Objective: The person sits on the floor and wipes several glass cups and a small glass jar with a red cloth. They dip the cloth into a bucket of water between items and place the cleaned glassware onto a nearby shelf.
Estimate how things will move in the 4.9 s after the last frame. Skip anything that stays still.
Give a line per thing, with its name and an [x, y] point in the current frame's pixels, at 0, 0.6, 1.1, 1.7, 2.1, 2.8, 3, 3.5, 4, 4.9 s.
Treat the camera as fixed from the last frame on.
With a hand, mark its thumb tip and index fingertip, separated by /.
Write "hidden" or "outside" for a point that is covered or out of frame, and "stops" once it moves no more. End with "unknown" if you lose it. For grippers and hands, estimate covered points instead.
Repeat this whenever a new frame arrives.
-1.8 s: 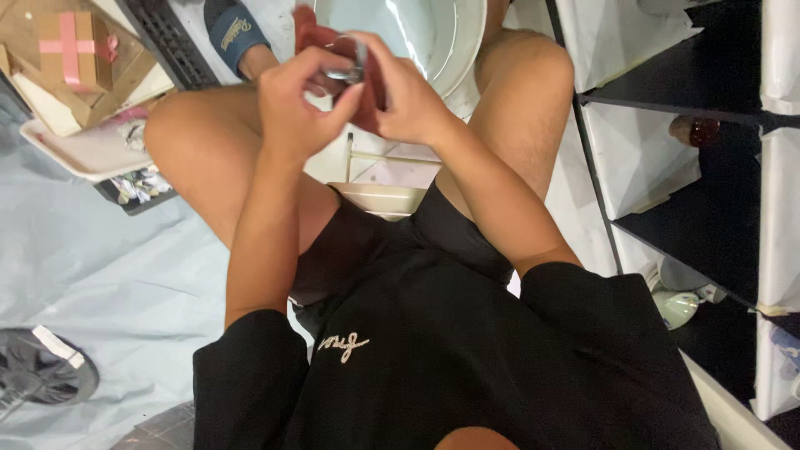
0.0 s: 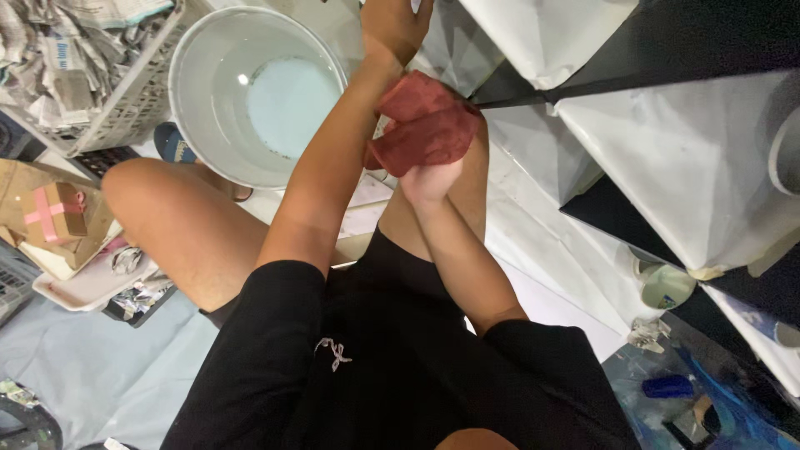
red cloth: [422, 122] [408, 128] [442, 192] [484, 225] [497, 224] [389, 133] [321, 94] [256, 121] [284, 140] [343, 127]
small amber glass jar: hidden hidden hidden hidden [578, 152] [203, 123] [175, 132] [162, 236] [184, 219] [169, 221]
left hand: outside [432, 6]/outside [480, 101]/[485, 90] [523, 105]/[522, 95] [523, 149]/[530, 140] [197, 92]/[205, 90] [214, 113]/[218, 112] [220, 161]/[225, 179] [190, 187]/[206, 179] [244, 172]/[227, 144]
right hand: [461, 132]/[429, 106] [447, 129]/[419, 104] [481, 180]/[464, 158] [516, 216]/[503, 199] [519, 213]/[501, 198] [408, 113]/[371, 104] [350, 98]/[322, 88] [262, 138]/[250, 114] [290, 148]/[265, 124] [331, 112]/[321, 95]

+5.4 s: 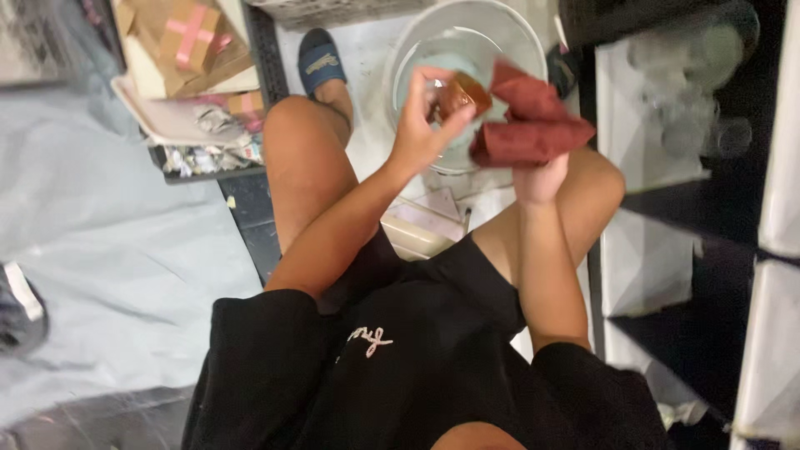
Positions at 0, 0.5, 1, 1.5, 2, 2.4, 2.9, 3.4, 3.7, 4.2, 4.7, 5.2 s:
red cloth: [528, 122] [518, 117] [518, 124] [519, 119] [522, 117] [506, 139] [479, 117] [438, 120] [508, 99] [478, 132] [497, 150] [512, 139]
small amber glass jar: [460, 98] [488, 128] [491, 143] [492, 137] [489, 133] [470, 153] [440, 133] [402, 145] [373, 113] [472, 155] [499, 178] [492, 173]
left hand: [474, 114]/[456, 72] [505, 156]/[497, 104] [495, 179]/[511, 126] [496, 173]/[496, 121] [493, 166]/[485, 122] [476, 124]/[477, 148] [440, 147]/[444, 136] [402, 172]/[391, 128] [380, 136]/[367, 87] [472, 160]/[486, 137] [506, 199]/[482, 167] [498, 204]/[507, 154]
right hand: [545, 132]/[509, 118] [520, 141]/[506, 119] [523, 125]/[514, 112] [527, 123]/[514, 113] [519, 131]/[527, 120] [488, 144]/[519, 130] [464, 124]/[489, 107] [447, 112]/[428, 96] [527, 108]/[512, 77] [499, 147]/[502, 123] [527, 173]/[506, 166] [521, 177]/[504, 158]

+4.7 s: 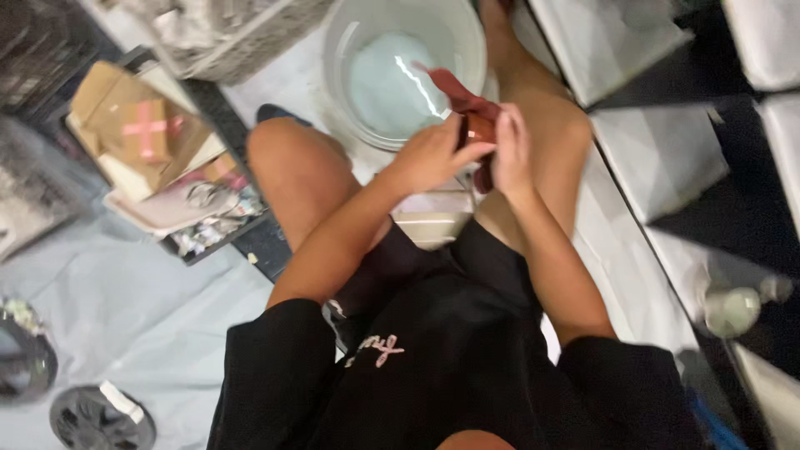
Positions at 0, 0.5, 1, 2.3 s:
red cloth: [465, 103] [476, 85] [469, 99] [577, 182]
small amber glass jar: [478, 130] [466, 129] [457, 133] [583, 60]
left hand: [489, 149]/[457, 127] [478, 158]/[468, 104] [460, 145]/[450, 135] [588, 85]/[589, 42]
right hand: [504, 113]/[483, 114] [502, 118]/[478, 107] [485, 125]/[472, 110] [607, 195]/[604, 194]

